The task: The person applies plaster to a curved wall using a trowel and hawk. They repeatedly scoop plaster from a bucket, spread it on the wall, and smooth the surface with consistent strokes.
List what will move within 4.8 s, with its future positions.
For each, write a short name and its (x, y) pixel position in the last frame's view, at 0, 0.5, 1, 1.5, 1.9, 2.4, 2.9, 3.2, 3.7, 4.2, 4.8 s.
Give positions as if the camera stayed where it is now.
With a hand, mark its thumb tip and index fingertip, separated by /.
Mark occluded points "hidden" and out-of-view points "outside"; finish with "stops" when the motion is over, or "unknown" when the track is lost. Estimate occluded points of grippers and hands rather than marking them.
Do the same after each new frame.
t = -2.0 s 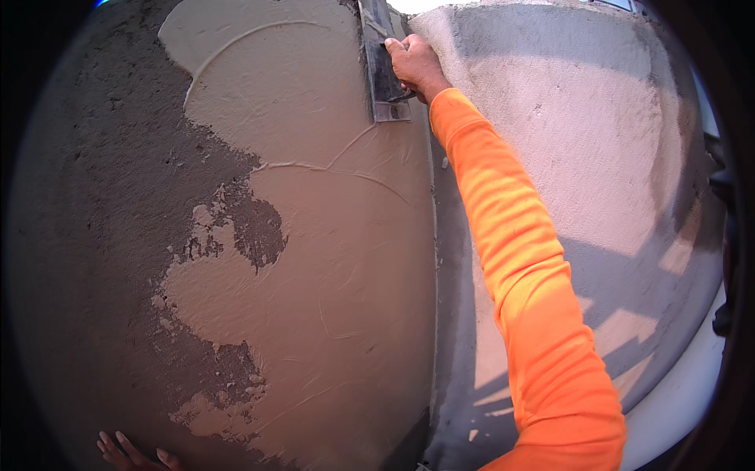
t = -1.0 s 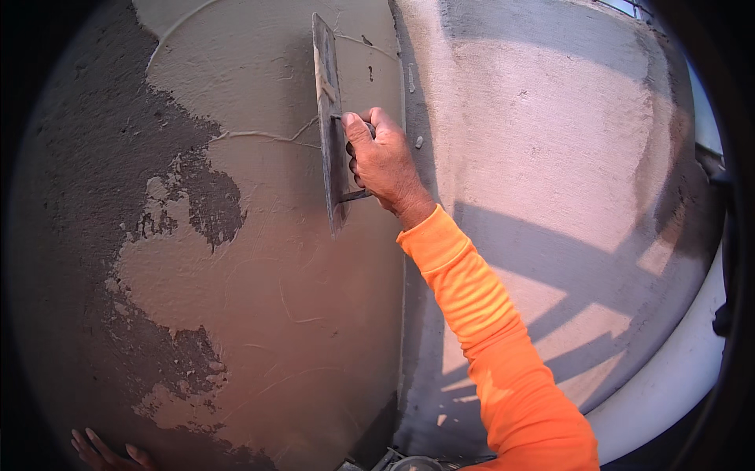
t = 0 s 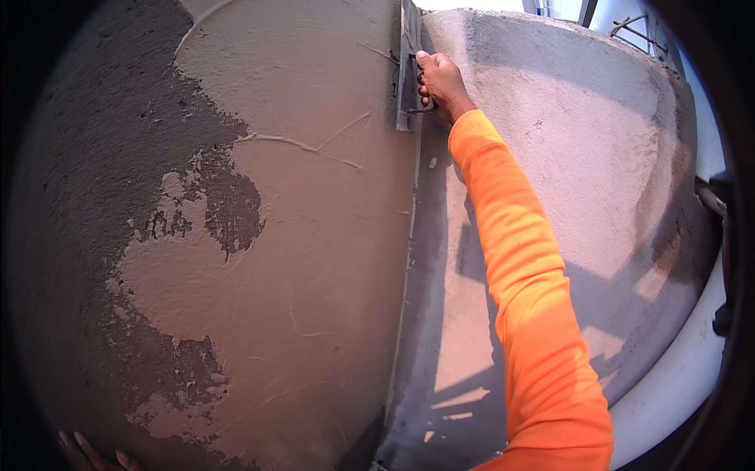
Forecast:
rectangular steel finishing trowel: (408, 65) (414, 81) (405, 82) (343, 92) (408, 72) (248, 98) (406, 161) (378, 122) (304, 121) (407, 114) (295, 261)
right hand: (416, 54)/(416, 68) (423, 74)/(427, 87) (414, 75)/(416, 85) (358, 101)/(378, 99) (415, 66)/(427, 73) (279, 116)/(305, 105) (417, 160)/(420, 169) (391, 112)/(395, 124) (323, 144)/(351, 135) (414, 110)/(428, 116) (327, 292)/(345, 279)

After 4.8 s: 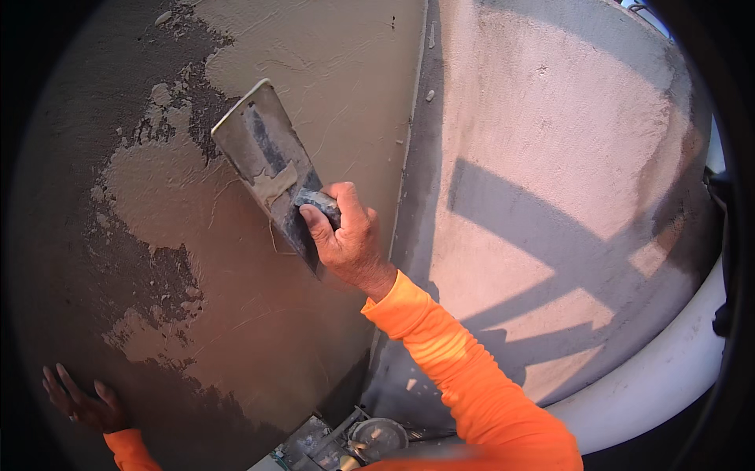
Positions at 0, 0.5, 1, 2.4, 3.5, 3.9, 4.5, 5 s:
rectangular steel finishing trowel: (277, 174) (416, 137) (419, 133) (157, 360) (316, 251) (202, 361) (245, 278) (311, 337)
left hand: (90, 380)/(56, 361) (88, 380)/(55, 361) (89, 382)/(54, 364) (114, 430)/(85, 404) unknown
right hand: (307, 206)/(327, 196) (425, 139)/(434, 147) (423, 142)/(431, 150) (174, 377)/(191, 373) (330, 263)/(333, 271) (223, 374)/(239, 370) (253, 312)/(273, 310) (322, 339)/(317, 347)

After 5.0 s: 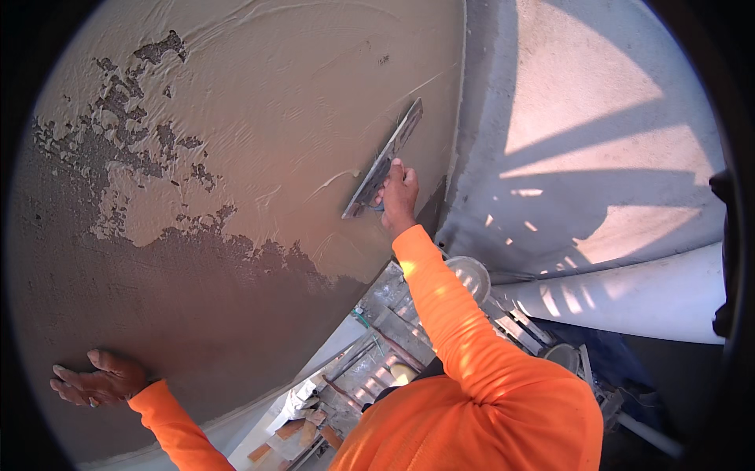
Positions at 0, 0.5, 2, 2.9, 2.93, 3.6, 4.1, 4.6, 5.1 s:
rectangular steel finishing trowel: (383, 159) (208, 290) (440, 267) (420, 365) (419, 367) (430, 341) (434, 327) (430, 328) (428, 334)
small wooden-handled scoop trowel: hidden hidden hidden (444, 286) (444, 286) (466, 287) (468, 268) (471, 268) (466, 277)
left hand: (91, 350)/(55, 362) (94, 341)/(56, 350) (355, 354)/(354, 355) (412, 371)/(424, 367) (411, 372)/(422, 368) (429, 351)/(427, 350) (436, 340)/(428, 340) (425, 330)/(423, 332) (423, 337)/(422, 340)
right hand: (398, 159)/(393, 171) (234, 312)/(244, 291) (452, 261)/(431, 264) (443, 305)/(442, 293) (441, 303)/(438, 291) (477, 296)/(478, 294) (483, 277)/(481, 271) (488, 275)/(488, 268) (481, 286)/(481, 280)

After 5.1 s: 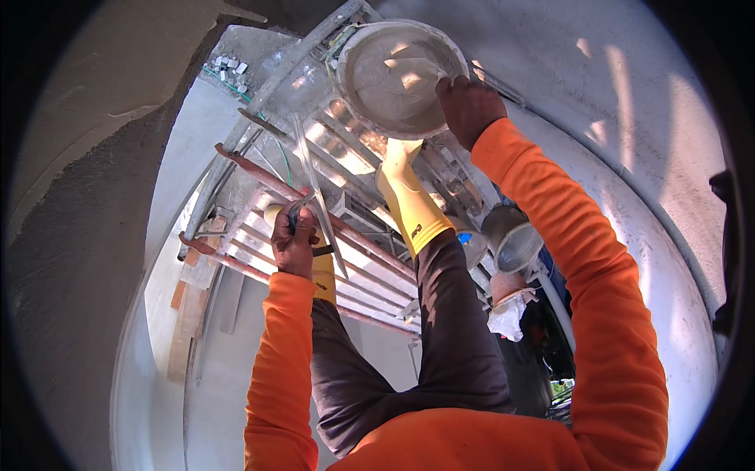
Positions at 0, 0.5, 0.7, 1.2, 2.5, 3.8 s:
rectangular steel finishing trowel: (317, 198) (306, 162) (313, 156) (335, 119) (320, 169) (65, 171)
small wooden-handled scoop trowel: (422, 71) (409, 87) (405, 95) (418, 119) (424, 107) (424, 107)
left hand: (305, 209)/(306, 209) (295, 177)/(302, 166) (306, 176)/(310, 156) (333, 136)/(342, 120) (297, 181)/(333, 149) (102, 143)/(80, 140)
right hand: (454, 101)/(455, 86) (418, 101)/(426, 97) (416, 109)/(423, 103) (451, 170)/(451, 150) (413, 179)/(420, 139) (117, 166)/(71, 149)

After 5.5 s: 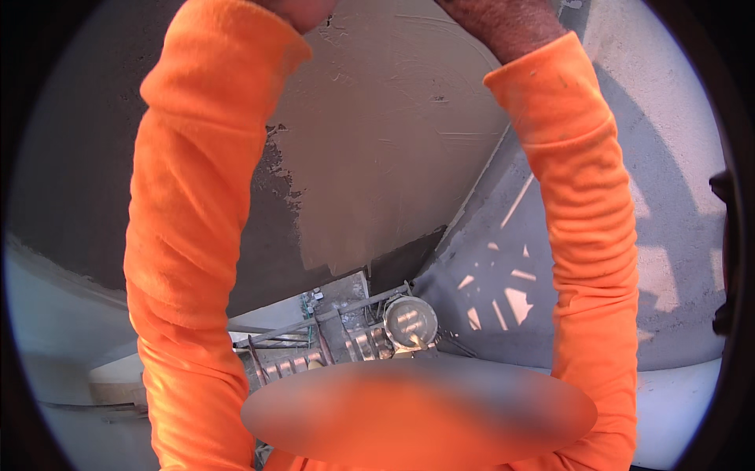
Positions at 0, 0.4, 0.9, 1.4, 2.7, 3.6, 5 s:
rectangular steel finishing trowel: hidden (351, 297) (346, 349) (352, 339) (376, 332) (364, 277) (373, 178)
left hand: outside (357, 305)/(355, 299) (349, 353)/(348, 349) (355, 346)/(353, 341) (373, 340)/(374, 335) (366, 280)/(365, 275) (385, 186)/(384, 182)
right hand: outside (411, 357)/(413, 342) (411, 346)/(420, 341) (418, 347)/(423, 340) (421, 351)/(429, 345) (383, 283)/(383, 279) (405, 195)/(395, 179)

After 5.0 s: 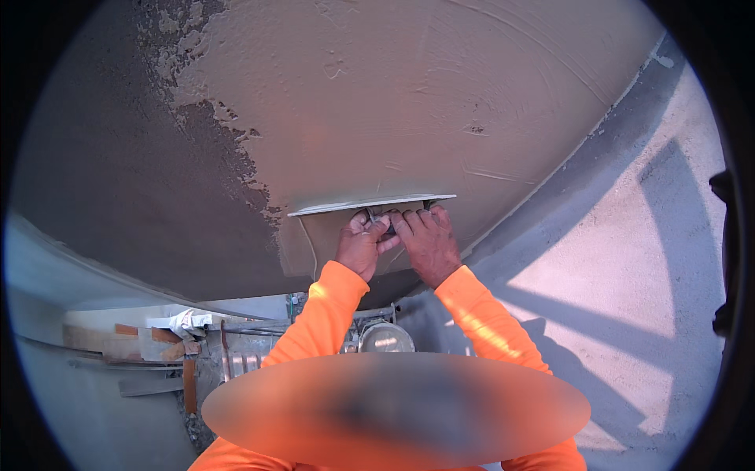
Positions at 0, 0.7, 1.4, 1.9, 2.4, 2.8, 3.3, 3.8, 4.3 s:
rectangular steel finishing trowel: (372, 206) outside (515, 93) (542, 172) (399, 288) (397, 277) (422, 246) (465, 158) outside
left hand: (385, 219)/(385, 213) outside unknown
right hand: (405, 236)/(398, 215) outside unknown

